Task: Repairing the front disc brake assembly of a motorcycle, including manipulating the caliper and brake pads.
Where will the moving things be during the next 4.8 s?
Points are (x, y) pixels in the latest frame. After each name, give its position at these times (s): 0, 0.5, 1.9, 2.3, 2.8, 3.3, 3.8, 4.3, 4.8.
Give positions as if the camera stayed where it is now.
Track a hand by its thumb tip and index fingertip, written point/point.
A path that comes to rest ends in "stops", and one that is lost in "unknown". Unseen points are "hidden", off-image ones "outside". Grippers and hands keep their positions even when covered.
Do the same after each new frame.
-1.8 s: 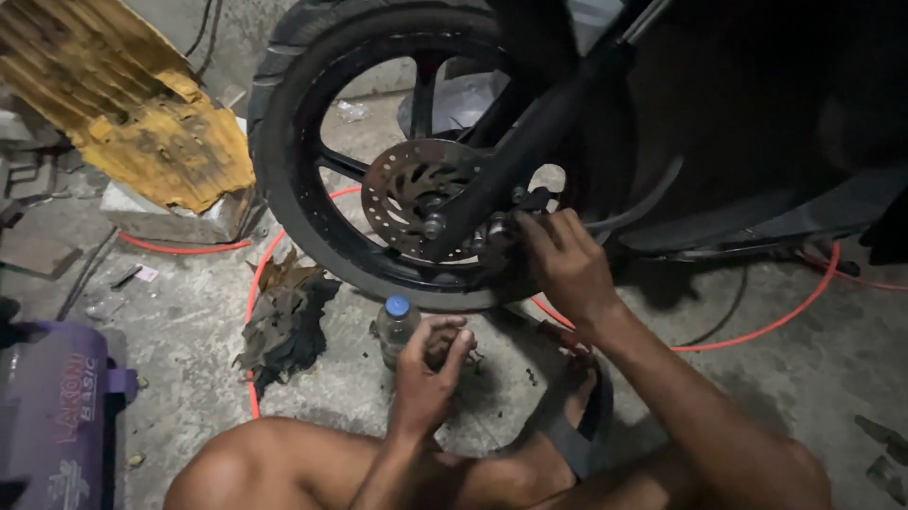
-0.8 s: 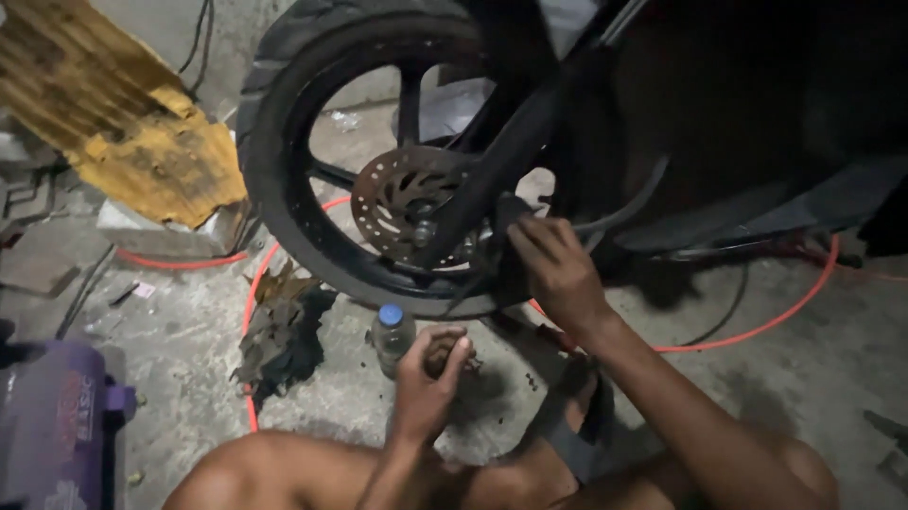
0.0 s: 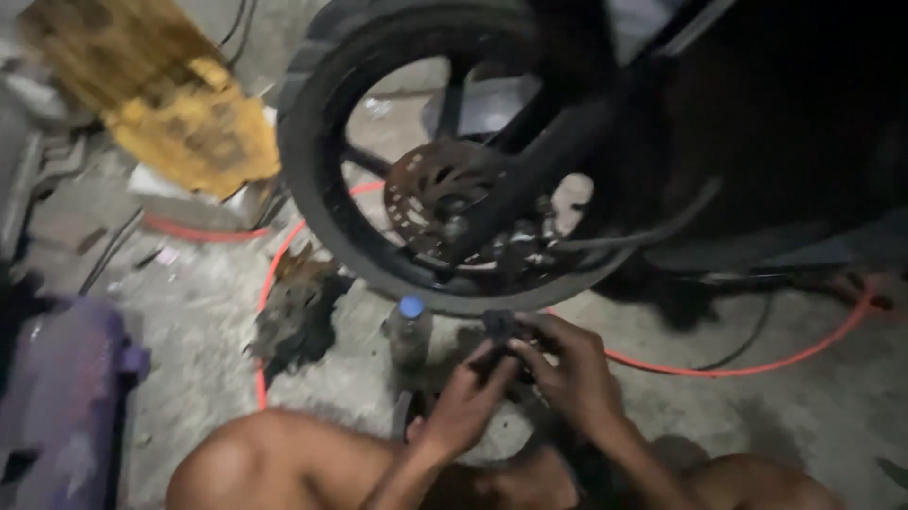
small black rag: (504, 337) (534, 356) (495, 301) (496, 315) (431, 273) (514, 276) (464, 273) (449, 274) (495, 350)
left hand: (509, 368)/(520, 349) (508, 376)/(502, 375) (494, 353)/(489, 344) (487, 352)/(476, 343) (490, 368)/(479, 373) (502, 360)/(499, 363) (485, 363)/(465, 346) (483, 357)/(462, 339) (496, 354)/(486, 346)
right hand: (522, 346)/(520, 323) (564, 337)/(564, 337) (504, 283)/(508, 286) (511, 291)/(513, 293) (440, 286)/(426, 274) (517, 295)/(520, 301) (465, 295)/(462, 287) (436, 300)/(433, 289) (516, 359)/(507, 338)

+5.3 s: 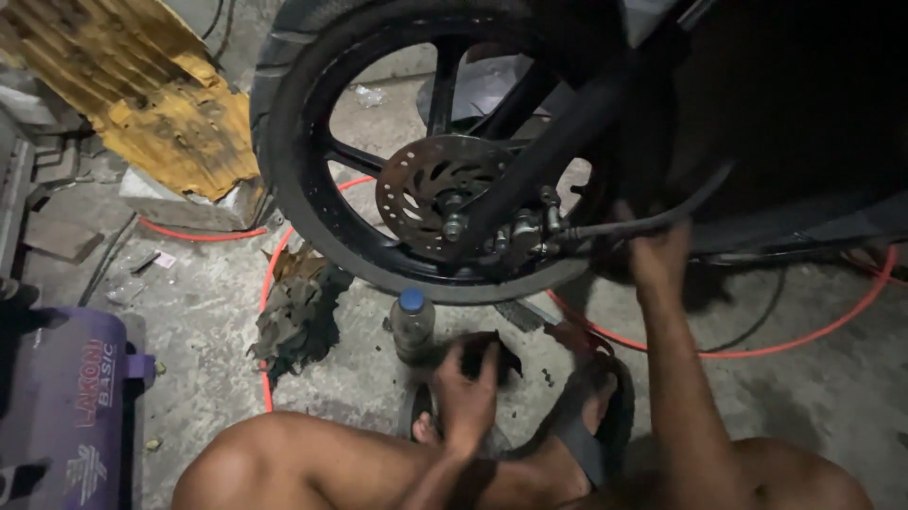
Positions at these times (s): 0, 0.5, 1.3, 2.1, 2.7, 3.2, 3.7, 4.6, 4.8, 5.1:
small black rag: (490, 356) (498, 365) (484, 365) (481, 356) (479, 362) (497, 371) (574, 265) (517, 289) (525, 280) (586, 249)
wire brush with red handle: (556, 329) (556, 329) (532, 340) (609, 362) stops
right hand: (622, 220)/(645, 202) (569, 262)/(583, 256) (554, 346)/(555, 325) (622, 266)/(629, 238) (510, 316)/(506, 313) (520, 370)/(507, 359) (586, 261)/(588, 238) (528, 295)/(530, 288) (548, 283)/(546, 273) (597, 232)/(595, 201)

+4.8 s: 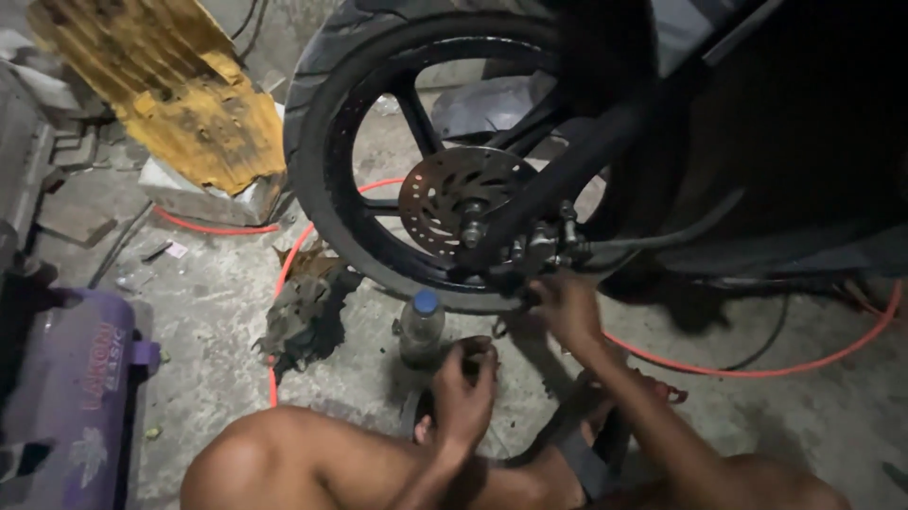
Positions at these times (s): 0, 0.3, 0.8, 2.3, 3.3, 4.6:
motorcycle front wheel with brake disc: (472, 167) (458, 172) (448, 178) (448, 178) (461, 178) (452, 158)
small black rag: (525, 290) (587, 263) (515, 341) (489, 370) (531, 280) (503, 361)
right hand: (547, 294)/(546, 285) (599, 247)/(599, 217) (512, 340)/(508, 327) (509, 356)/(499, 360) (543, 289)/(546, 290) (516, 364)/(502, 357)

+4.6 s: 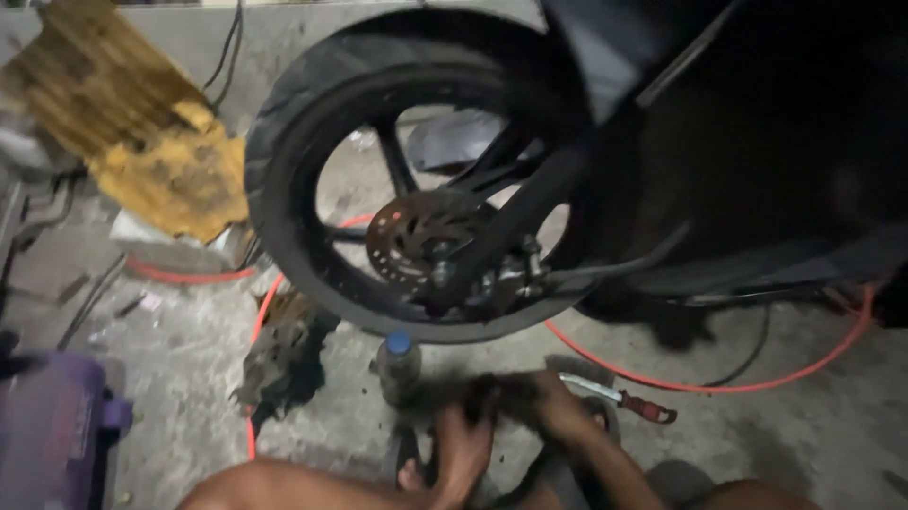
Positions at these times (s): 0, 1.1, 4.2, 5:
small black rag: (494, 395) (473, 390) (442, 447) (459, 442)
left hand: (491, 400)/(486, 385) (477, 387)/(477, 379) (474, 489)/(467, 478) (477, 480)/(479, 471)
right hand: (507, 398)/(493, 391) (510, 339)/(518, 338) (426, 316)/(417, 309) (456, 322)/(458, 319)

